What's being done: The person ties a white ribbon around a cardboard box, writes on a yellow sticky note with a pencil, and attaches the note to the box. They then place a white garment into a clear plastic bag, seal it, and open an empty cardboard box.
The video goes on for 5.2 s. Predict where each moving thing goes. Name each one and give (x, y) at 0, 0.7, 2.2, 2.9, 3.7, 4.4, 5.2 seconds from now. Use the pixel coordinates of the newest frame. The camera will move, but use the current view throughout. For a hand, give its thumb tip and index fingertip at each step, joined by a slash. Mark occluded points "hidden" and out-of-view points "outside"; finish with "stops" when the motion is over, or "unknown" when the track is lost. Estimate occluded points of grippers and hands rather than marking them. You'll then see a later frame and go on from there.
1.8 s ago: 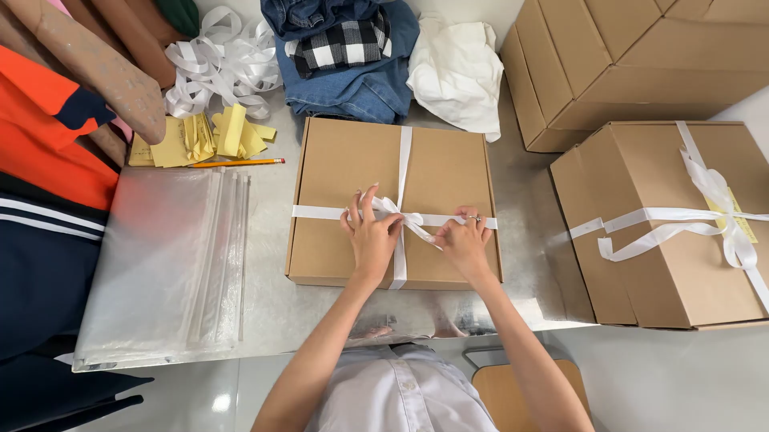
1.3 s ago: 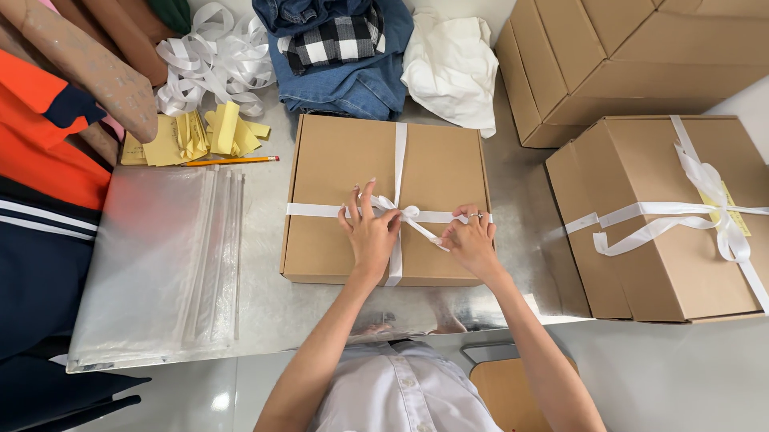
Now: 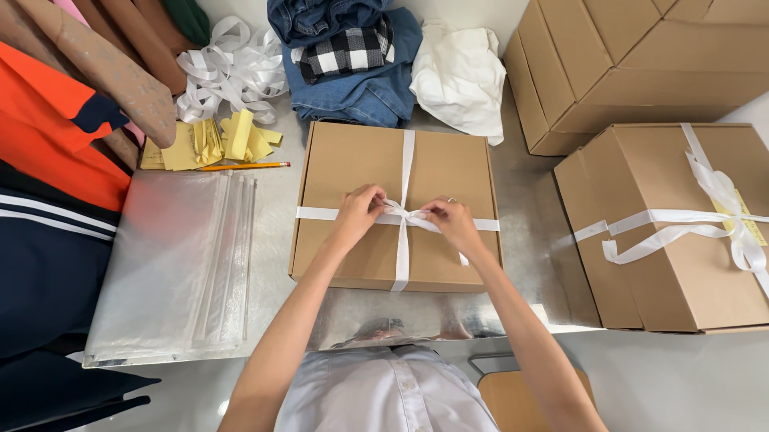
left hand: (386, 212)/(386, 200) (372, 230)/(367, 231) (302, 200)/(280, 201) (315, 213)/(307, 222) (328, 218)/(310, 208) (216, 207)/(227, 201) (262, 144)/(258, 139)
right hand: (421, 217)/(420, 212) (428, 200)/(421, 200) (500, 200)/(511, 200) (492, 229)/(484, 229) (497, 220)/(496, 197) (331, 184)/(323, 175) (277, 177)/(274, 171)

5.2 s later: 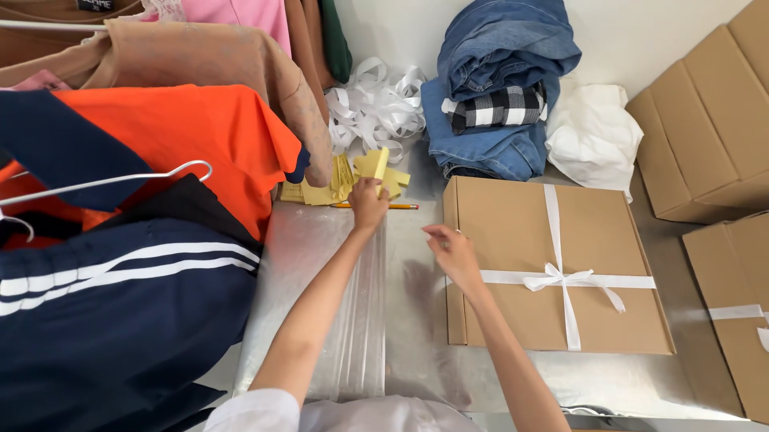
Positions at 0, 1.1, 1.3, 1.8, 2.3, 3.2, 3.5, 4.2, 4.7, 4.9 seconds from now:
yellow sticky note: (376, 168) (302, 215) (316, 221) (428, 239) (507, 304) (490, 303) (483, 313) (470, 311) stops
yellow pencil: (380, 205) (369, 205) (380, 218) (517, 228) (563, 284) (562, 289) (552, 295) (499, 281) (512, 303) (528, 297)
left hand: (386, 189)/(382, 183) (291, 224)/(298, 227) (301, 227)/(308, 229) (413, 253)/(410, 241) (476, 293)/(470, 282) (464, 291)/(455, 295) (459, 299)/(445, 295) (466, 298)/(446, 293) (450, 287)/(427, 284) (458, 305)/(426, 288)
right hand: (427, 238)/(422, 230) (394, 213)/(394, 202) (408, 224)/(403, 209) (481, 262)/(494, 223) (527, 285)/(546, 291) (512, 290)/(531, 301) (502, 295)/(518, 308) (501, 264)/(474, 256) (484, 271)/(467, 263) (463, 282)/(474, 293)

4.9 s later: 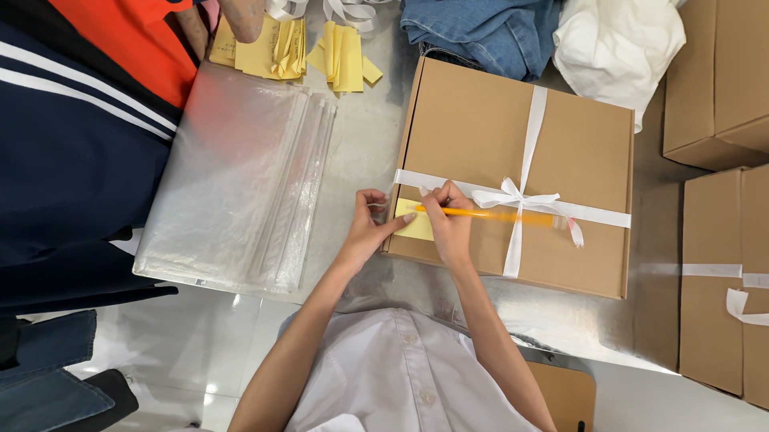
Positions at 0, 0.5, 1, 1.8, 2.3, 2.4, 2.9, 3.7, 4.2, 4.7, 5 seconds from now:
yellow pencil: (490, 215) (481, 206) (475, 209) (478, 210) (480, 208) (480, 210) (479, 210) (495, 209) stops

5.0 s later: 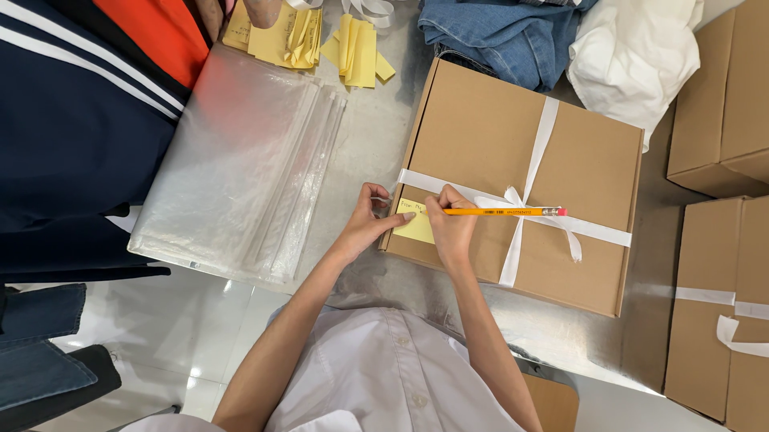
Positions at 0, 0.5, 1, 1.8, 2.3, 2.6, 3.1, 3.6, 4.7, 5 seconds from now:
yellow pencil: (496, 211) (502, 216) (502, 216) (502, 219) (503, 243) (516, 221) (508, 221) (506, 222) (514, 224) (522, 229)
left hand: (413, 218)/(387, 197) (422, 223)/(387, 191) (421, 223)/(387, 191) (422, 223)/(386, 191) (428, 224)/(389, 187) stops
right hand: (433, 202)/(441, 215) (439, 199)/(446, 213) (439, 199)/(445, 215) (440, 202)/(446, 217) (441, 183)/(449, 195) (448, 203)/(455, 217) (446, 203)/(451, 218) (447, 205)/(451, 219) (451, 208)/(457, 221) (459, 208)/(463, 220)

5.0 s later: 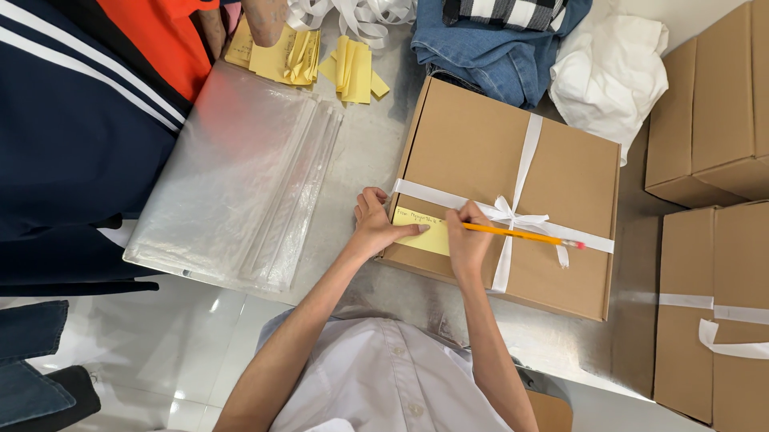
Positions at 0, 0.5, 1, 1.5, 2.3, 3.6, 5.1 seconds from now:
yellow pencil: (514, 234) (515, 232) (516, 233) (514, 235) (521, 231) (534, 258) (471, 223)
left hand: (424, 233)/(385, 199) (425, 232)/(385, 198) (425, 232)/(385, 198) (425, 232)/(385, 198) (426, 231)/(386, 197) (428, 230)/(395, 183) (411, 233)/(402, 202)
right hand: (454, 215)/(458, 227) (453, 217)/(458, 227) (455, 216)/(459, 228) (457, 218)/(460, 229) (459, 218)/(462, 230) (481, 202)/(488, 221) (413, 212)/(418, 225)

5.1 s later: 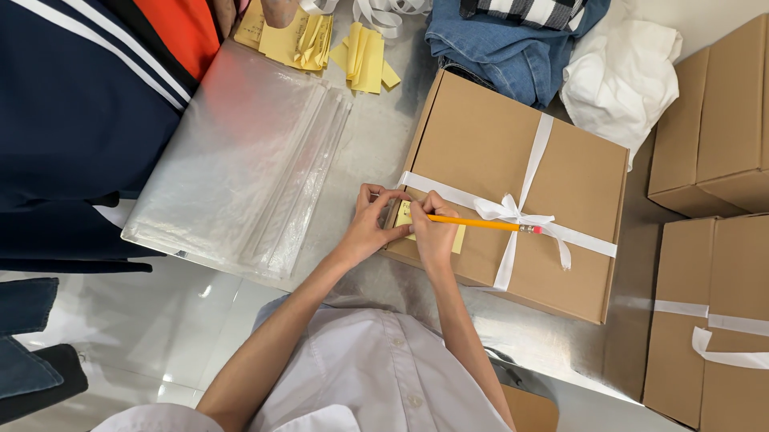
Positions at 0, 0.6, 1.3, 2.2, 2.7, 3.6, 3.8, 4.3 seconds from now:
yellow pencil: (476, 222) (478, 224) (491, 226) (492, 228) (494, 231) (500, 231) (508, 235) (509, 236)
right hand: (418, 208)/(422, 221) (420, 210)/(424, 223) (425, 207)/(430, 221) (430, 212)/(435, 225) (435, 210)/(440, 224) (439, 213)/(443, 227) stops

